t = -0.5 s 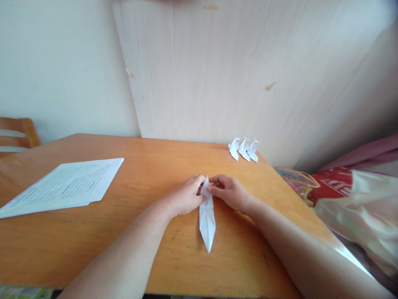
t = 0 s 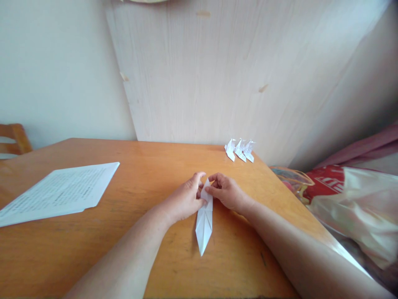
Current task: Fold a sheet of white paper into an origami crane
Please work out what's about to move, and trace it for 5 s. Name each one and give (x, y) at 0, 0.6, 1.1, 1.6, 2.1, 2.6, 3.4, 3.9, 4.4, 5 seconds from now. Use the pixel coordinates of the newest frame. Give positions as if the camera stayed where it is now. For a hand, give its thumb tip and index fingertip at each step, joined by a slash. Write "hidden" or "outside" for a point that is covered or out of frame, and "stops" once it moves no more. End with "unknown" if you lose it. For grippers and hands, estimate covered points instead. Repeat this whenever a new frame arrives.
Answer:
folded white origami paper: (205, 215) (206, 208) (208, 204) (209, 199) stops
left hand: (203, 201)/(208, 179) (209, 209)/(210, 210) (208, 212)/(211, 205) (204, 206)/(207, 211) (206, 206)/(212, 208) (206, 206)/(214, 209) (210, 207)/(218, 207) (209, 206)/(216, 209) (209, 207)/(216, 208) (206, 205)/(218, 205)
right hand: (207, 188)/(209, 184) (217, 188)/(219, 186) (218, 179)/(223, 187) (220, 187)/(225, 190) (220, 188)/(226, 190) (221, 188)/(226, 190) (220, 194)/(230, 199) (216, 199)/(226, 201) (226, 197)/(232, 201) (219, 198)/(209, 199)

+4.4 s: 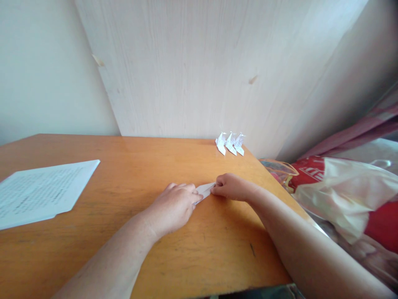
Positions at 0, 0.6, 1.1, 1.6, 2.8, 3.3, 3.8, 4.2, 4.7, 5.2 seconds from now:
folded white origami paper: (201, 193) (200, 196) (203, 194) (202, 192) (195, 195) (192, 185) (198, 187) (198, 192) (201, 193) (202, 196)
left hand: (199, 203)/(206, 203) (195, 202)/(208, 200) (196, 202)/(208, 201) (197, 203)/(208, 205) (196, 196)/(194, 195) (197, 176)/(192, 175) (201, 179)/(198, 181) (199, 176)/(198, 179) (199, 178)/(197, 181) (198, 175)/(198, 176)
right hand: (216, 192)/(222, 195) (209, 193)/(199, 195) (217, 194)/(202, 192) (230, 181)/(218, 179) (210, 188)/(210, 184) (202, 175)/(201, 186) (200, 178)/(207, 189) (199, 182)/(206, 193) (198, 184)/(199, 195) (197, 188)/(198, 197)

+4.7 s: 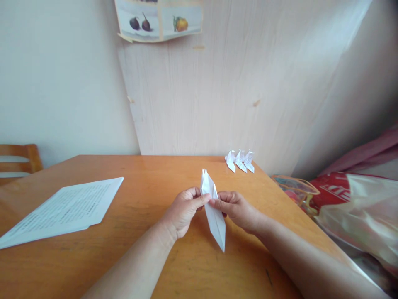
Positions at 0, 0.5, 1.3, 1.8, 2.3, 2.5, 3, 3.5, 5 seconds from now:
folded white origami paper: (213, 210) (214, 214) (212, 218) (213, 219) (215, 223) (214, 219) (216, 209) (215, 206) (214, 197)
left hand: (211, 195)/(209, 198) (210, 192)/(210, 193) (214, 199)/(210, 198) (211, 194)/(207, 198) (197, 181)/(200, 185) (191, 177)/(197, 184) (214, 197)/(212, 204) (213, 195)/(213, 201) (213, 195)/(214, 195)
right hand: (211, 201)/(212, 212) (210, 206)/(210, 214) (207, 209)/(213, 219) (208, 210)/(217, 219) (207, 213)/(219, 221) (208, 209)/(217, 217) (214, 194)/(217, 208) (216, 194)/(220, 205) (219, 195)/(223, 205)

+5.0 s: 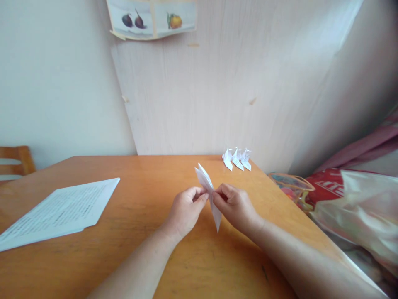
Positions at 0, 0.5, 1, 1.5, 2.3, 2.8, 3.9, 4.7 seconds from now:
folded white origami paper: (210, 196) (204, 196) (204, 201) (204, 204) (205, 186) (207, 186) (205, 182) (205, 181)
left hand: (210, 194)/(211, 194) (204, 189)/(204, 194) (202, 190)/(202, 193) (203, 191)/(200, 194) (206, 194)/(202, 198) (205, 198)/(207, 198) (207, 196)/(208, 194) (207, 194)/(208, 195)
right hand: (215, 194)/(220, 203) (211, 198)/(207, 201) (213, 201)/(204, 194) (211, 204)/(202, 197) (207, 197)/(212, 202) (208, 196)/(213, 198) stops

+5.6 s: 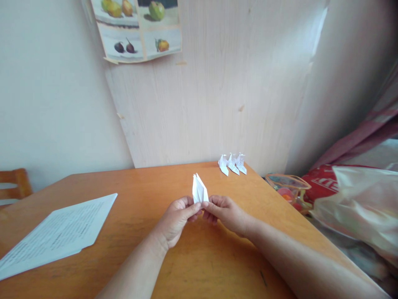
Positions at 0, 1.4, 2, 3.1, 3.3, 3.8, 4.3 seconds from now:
folded white origami paper: (200, 191) (201, 194) (202, 190) (206, 206) (209, 209) (211, 214) (211, 215)
left hand: (202, 203)/(202, 208) (201, 204)/(201, 205) (200, 202)/(199, 207) (202, 208)/(201, 211) (202, 208)/(202, 210) (203, 210)/(203, 214) (204, 211)/(203, 215)
right hand: (204, 203)/(205, 214) (206, 204)/(208, 211) (205, 202)/(207, 206) (213, 200)/(212, 205) (212, 201)/(213, 210) (211, 207)/(217, 216) (210, 208)/(217, 216)

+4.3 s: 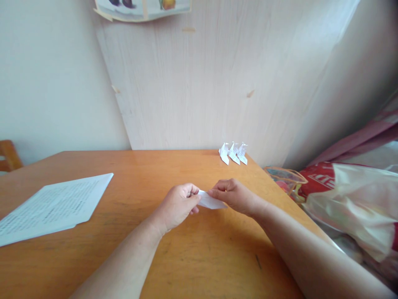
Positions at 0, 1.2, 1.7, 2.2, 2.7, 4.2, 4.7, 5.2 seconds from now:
folded white origami paper: (210, 200) (210, 201) (205, 195) (209, 201) (209, 200) (206, 175) (204, 176) (206, 181)
left hand: (203, 196)/(202, 200) (203, 191)/(201, 199) (198, 187)/(196, 194) (203, 190)/(200, 198) (204, 190)/(200, 200) (203, 187)/(200, 192) (206, 189)/(201, 198) (207, 193)/(204, 199)
right hand: (210, 193)/(215, 202) (213, 194)/(215, 200) (221, 188)/(222, 193) (206, 190)/(213, 201) (207, 189)/(213, 200) (206, 183)/(208, 193) (205, 185)/(210, 196) (210, 181)/(214, 192)

